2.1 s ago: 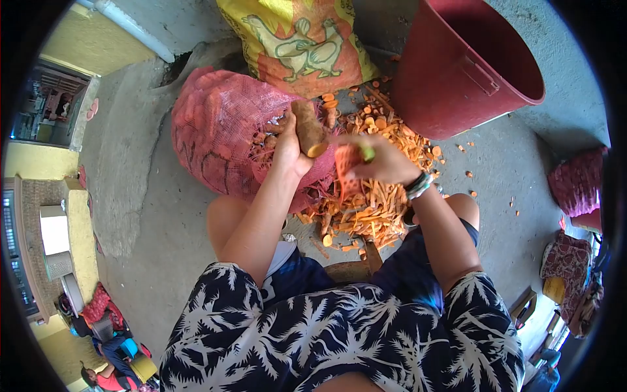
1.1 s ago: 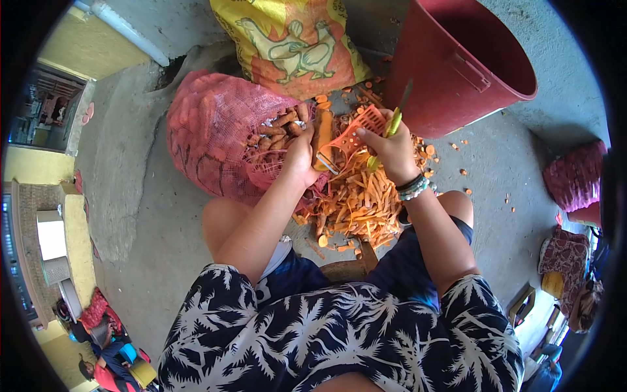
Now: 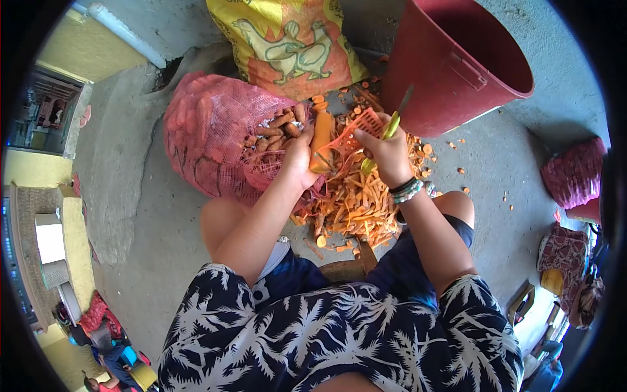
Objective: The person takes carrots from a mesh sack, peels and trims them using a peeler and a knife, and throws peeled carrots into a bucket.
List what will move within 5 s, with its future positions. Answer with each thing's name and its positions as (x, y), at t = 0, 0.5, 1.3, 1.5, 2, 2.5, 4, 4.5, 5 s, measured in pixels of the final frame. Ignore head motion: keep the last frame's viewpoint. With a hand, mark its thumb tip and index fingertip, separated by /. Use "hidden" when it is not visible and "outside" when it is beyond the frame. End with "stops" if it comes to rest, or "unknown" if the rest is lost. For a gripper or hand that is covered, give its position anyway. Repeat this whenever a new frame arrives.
short thick carrot: (322, 141) (324, 144) (338, 154) (332, 150) (328, 141) (319, 135) (343, 147) (339, 149) (317, 136)
orange plastic peeler: (352, 135) (362, 129) (377, 108) (398, 100) (356, 133) (356, 130) (396, 96) (383, 107) (356, 135)
green-handled knife: (390, 126) (402, 125) (412, 107) (430, 107) (396, 127) (401, 127) (429, 99) (412, 107) (397, 135)
left hand: (311, 126)/(329, 124) (308, 130)/(328, 129) (325, 140)/(341, 142) (320, 135)/(339, 138) (309, 130)/(330, 124) (306, 128)/(327, 122) (351, 177)/(351, 142) (342, 173)/(337, 153) (305, 124)/(325, 116)
right hand: (356, 133)/(364, 117) (369, 124)/(376, 112) (384, 105)/(394, 95) (404, 96)/(414, 89) (363, 127)/(370, 114) (366, 122)/(374, 112) (402, 90)/(414, 80) (388, 103)/(398, 92) (365, 125)/(375, 116)

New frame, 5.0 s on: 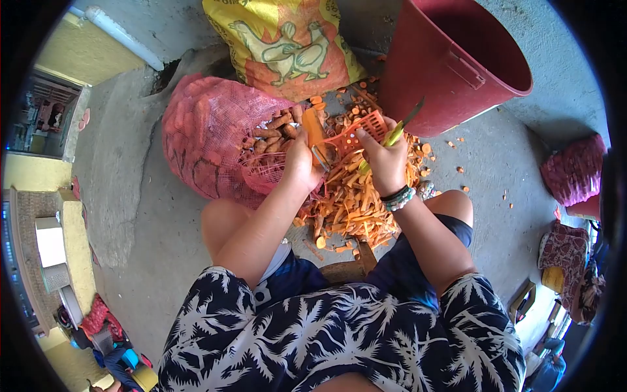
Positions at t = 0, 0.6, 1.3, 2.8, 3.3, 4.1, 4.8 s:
short thick carrot: (315, 137) (316, 137) (319, 137) (332, 156) (332, 161) (332, 166) (308, 152)
orange plastic peeler: (353, 136) (351, 135) (353, 133) (363, 115) (403, 97) (412, 98) (382, 195)
green-handled knife: (394, 135) (394, 135) (394, 132) (400, 110) (436, 109) (444, 107) (380, 165)
left hand: (302, 126)/(322, 117) (305, 128)/(324, 122) (310, 127)/(330, 123) (323, 137)/(340, 140) (323, 140)/(349, 150) (323, 145)/(343, 157) (315, 146)/(315, 147)
right hand: (362, 127)/(371, 117) (361, 127)/(370, 116) (362, 126)/(370, 114) (370, 111)/(378, 96) (415, 91)/(419, 88) (417, 91)/(426, 87) (384, 184)/(382, 171)

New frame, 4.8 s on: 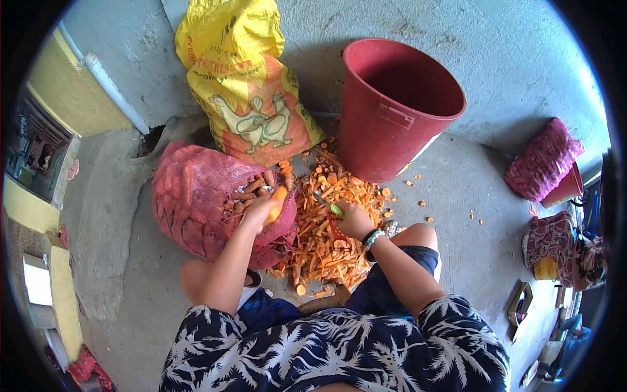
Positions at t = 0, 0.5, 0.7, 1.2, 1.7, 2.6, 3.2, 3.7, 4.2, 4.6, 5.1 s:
short thick carrot: (276, 205) (413, 58) hidden hidden hidden hidden hidden hidden hidden hidden hidden
long carrot: hidden hidden hidden hidden hidden hidden (268, 223) (277, 190) (291, 194) (292, 195) (264, 181)
orange plastic peeler: (337, 230) (349, 217) (358, 194) (324, 183) (328, 189) (337, 187) (347, 193) (325, 202) (320, 210) stops
green-handled knife: (332, 207) (356, 205) (369, 174) (328, 165) (330, 170) (339, 169) (349, 171) (331, 184) (324, 190) (323, 190) (321, 195)
left hand: (281, 199)/(281, 200) (292, 103)/(279, 74) (247, 170)/(237, 164) (262, 218)/(257, 211) (245, 208)/(241, 199) (249, 209)/(243, 198) (264, 230)/(258, 215) (276, 215)/(267, 196) (284, 218)/(278, 199) (284, 218)/(277, 199) (269, 183)/(276, 186)
right hand: (337, 221)/(334, 212) (349, 218)/(350, 204) (356, 191)/(357, 177) (323, 176)/(326, 165) (328, 180)/(330, 171) (336, 180)/(337, 168) (345, 185)/(347, 174) (321, 198)/(319, 187) (318, 207)/(315, 192) (318, 206)/(316, 195) (320, 211)/(321, 199)

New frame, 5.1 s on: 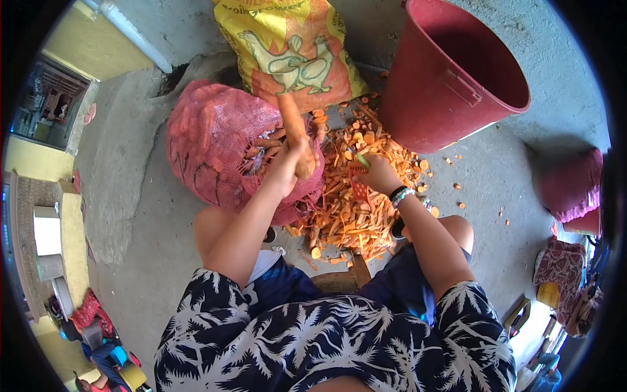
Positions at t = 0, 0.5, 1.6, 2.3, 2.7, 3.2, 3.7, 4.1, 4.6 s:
long carrot: (297, 134) (304, 128) (302, 144) (291, 133) (305, 142) (324, 165) (329, 164) (318, 147) (326, 143)
orange plastic peeler: (359, 182) (360, 174) (326, 198) (369, 138) (345, 142) (398, 106) (371, 114) (337, 148) (339, 142)
green-handled knife: (362, 160) (398, 165) (350, 171) (400, 145) (380, 138) (422, 117) (398, 113) (367, 138) (370, 125)
left hand: (303, 138)/(310, 142) (300, 120)/(309, 119) (312, 144)/(307, 132) (271, 119)/(294, 115) (295, 128)/(312, 127) (316, 149)/(333, 161) (318, 149)/(332, 156) (306, 139)/(324, 139) (312, 134)/(332, 133)
right hand: (357, 178)/(361, 164) (370, 170)/(372, 158) (325, 190)/(322, 179) (377, 134)/(381, 133) (356, 137)/(363, 127) (405, 101)/(412, 103) (377, 113)/(384, 104) (344, 144)/(352, 124) (344, 136)/(347, 122)

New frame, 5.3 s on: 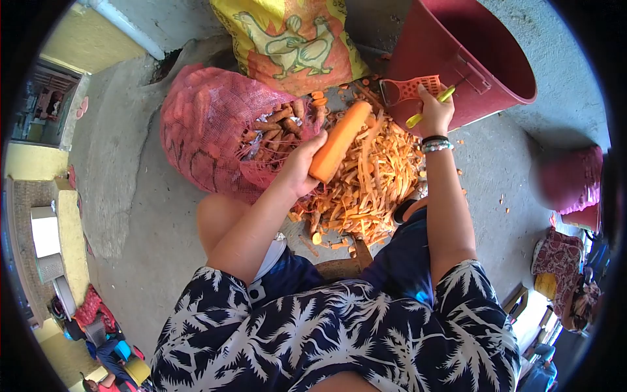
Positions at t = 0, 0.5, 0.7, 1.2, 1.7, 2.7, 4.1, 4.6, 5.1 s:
long carrot: (340, 142) (325, 127) (339, 143) (333, 124) (338, 127) (331, 129) (339, 145) stops
orange plastic peeler: (410, 89) (347, 127) (403, 88) (349, 123) (355, 113) (350, 129) (415, 90) stops
green-handled knife: (439, 99) (381, 117) (431, 95) (383, 107) (386, 104) (387, 119) (443, 100) (441, 101) (448, 105)
left hand: (322, 133)/(339, 139) (307, 122)/(327, 122) (320, 131)/(337, 138) (316, 118)/(337, 121) (322, 123)/(336, 126) (313, 126)/(330, 129) (326, 139)/(341, 152) stops
right hand: (417, 85)/(426, 81) (353, 121)/(361, 106) (409, 82)/(417, 78) (357, 115)/(362, 102) (361, 107)/(365, 98) (358, 124)/(364, 108) (423, 85)/(433, 81) (419, 84)/(431, 79) (425, 88)/(433, 85)

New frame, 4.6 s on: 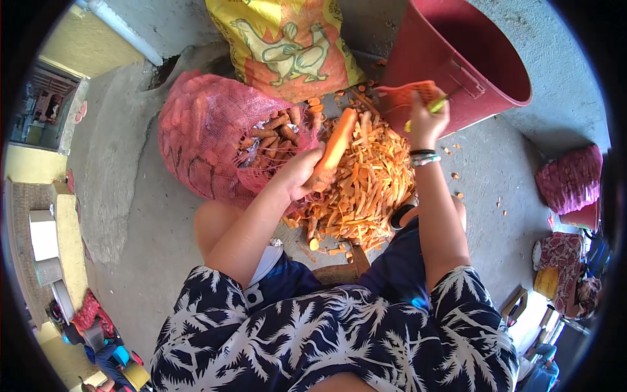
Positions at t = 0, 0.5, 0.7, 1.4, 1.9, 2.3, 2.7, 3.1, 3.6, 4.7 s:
long carrot: (334, 150) (331, 150) (333, 150) (332, 152) (336, 155) (328, 149) (328, 157) (314, 139) (334, 137) (338, 138)
orange plastic peeler: (407, 96) (406, 98) (397, 101) (415, 95) (417, 98) (411, 97) (398, 98) (391, 105) (370, 119) (370, 110)
green-handled knife: (435, 107) (441, 111) (430, 108) (446, 111) (447, 111) (437, 115) (432, 108) (423, 117) (388, 118) (397, 111)
left hand: (324, 144)/(335, 156) (323, 146)/(339, 155) (326, 147)/(342, 157) (322, 147)/(340, 158) (326, 149)/(342, 162) (314, 144)/(342, 152) (315, 154)/(343, 162) (326, 152)/(321, 137) (320, 146)/(327, 124) (337, 165)/(330, 152)
right hand: (412, 91)/(424, 85) (418, 94)/(427, 91) (408, 94)/(416, 88) (429, 93)/(434, 91) (432, 93)/(441, 90) (424, 94)/(427, 93) (414, 91)/(419, 88) (406, 100)/(409, 99) (370, 119)/(370, 114) (375, 110)/(385, 104)

